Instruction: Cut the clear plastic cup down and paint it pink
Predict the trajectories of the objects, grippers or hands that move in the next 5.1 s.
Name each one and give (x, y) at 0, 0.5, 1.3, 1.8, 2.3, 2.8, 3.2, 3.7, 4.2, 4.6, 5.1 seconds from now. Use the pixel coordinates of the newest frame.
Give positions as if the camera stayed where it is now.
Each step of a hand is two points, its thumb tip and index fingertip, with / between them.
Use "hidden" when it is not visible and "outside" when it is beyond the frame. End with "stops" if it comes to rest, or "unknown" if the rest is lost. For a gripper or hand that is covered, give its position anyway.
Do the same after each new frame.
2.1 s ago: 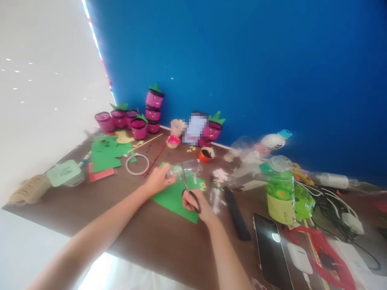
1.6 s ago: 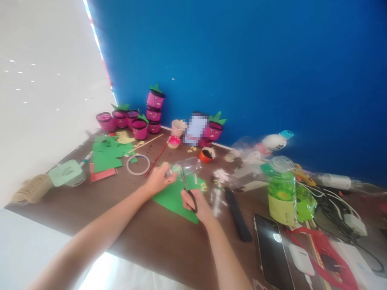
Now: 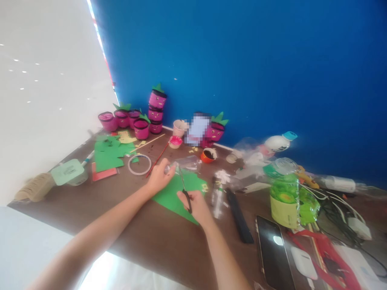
left hand: (174, 167)/(170, 167) (177, 173)/(174, 173) (177, 173)/(173, 172) (176, 171)/(172, 167) (172, 167)/(172, 160) (171, 169)/(172, 161) (173, 170)/(174, 161) (175, 173)/(175, 162) (176, 175)/(177, 166) (176, 174)/(176, 164) (169, 164)/(169, 157)

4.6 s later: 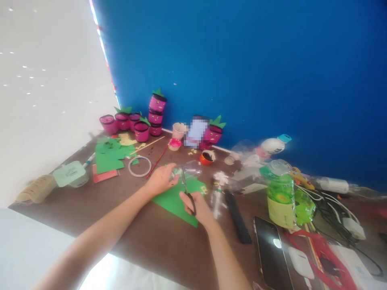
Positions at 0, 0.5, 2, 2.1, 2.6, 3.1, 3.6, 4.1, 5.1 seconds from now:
left hand: (175, 175)/(176, 166) (169, 165)/(169, 159) (172, 169)/(171, 162) (172, 169)/(170, 161) (175, 174)/(174, 165) (173, 173)/(172, 163) (174, 174)/(173, 163) (174, 174)/(173, 164) (175, 175)/(171, 165)

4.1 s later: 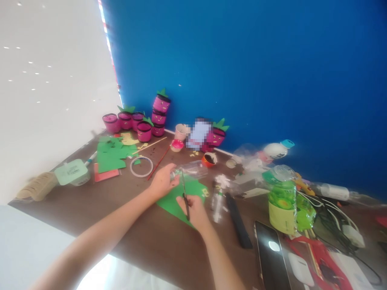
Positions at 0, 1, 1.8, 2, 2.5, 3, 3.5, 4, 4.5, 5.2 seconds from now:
left hand: (176, 176)/(175, 165) (177, 176)/(174, 167) (179, 178)/(178, 168) (178, 177)/(177, 168) (173, 171)/(171, 163) (177, 176)/(175, 167) (180, 179)/(178, 174) (179, 178)/(175, 178) (179, 176)/(175, 168) (178, 177)/(177, 174)

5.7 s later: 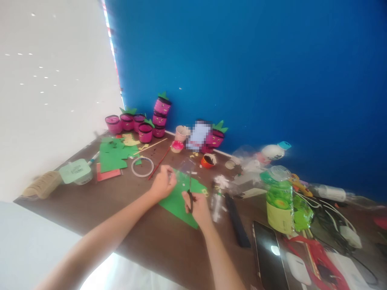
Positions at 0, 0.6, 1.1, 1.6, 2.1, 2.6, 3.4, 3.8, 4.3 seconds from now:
black-handled scissors: (190, 193) (197, 194) (200, 190) (190, 194) (191, 192) (194, 191) (194, 193) (196, 194) (195, 191)
clear plastic cup: (187, 168) (187, 168) (183, 167) (177, 163) (180, 165) (183, 170) (176, 164) (176, 164) (184, 170)
small clear plastic ring piece: (171, 175) (92, 148) stops
left hand: (172, 174)/(171, 171) (132, 152)/(128, 140) (191, 164)/(187, 150) (172, 160)/(175, 159) (174, 162)/(179, 161) (179, 169)/(180, 166) (173, 160)/(174, 158) (176, 163)/(172, 162) (181, 175)/(175, 169)
right hand: (182, 191)/(189, 208) (190, 188)/(191, 200) (194, 186)/(193, 194) (183, 191)/(188, 203) (184, 191)/(193, 201) (186, 191)/(197, 202) (187, 193)/(195, 207) (189, 193)/(199, 210) (188, 189)/(192, 206)

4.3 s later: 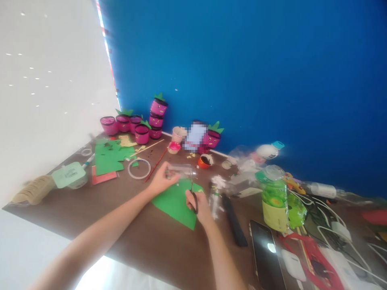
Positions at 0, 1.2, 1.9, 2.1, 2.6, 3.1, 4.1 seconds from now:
left hand: (178, 177)/(172, 170) (179, 176)/(172, 172) (179, 173)/(172, 171) (178, 173)/(171, 170) (180, 176)/(172, 172) (179, 177)/(171, 170) (175, 168)/(171, 163)

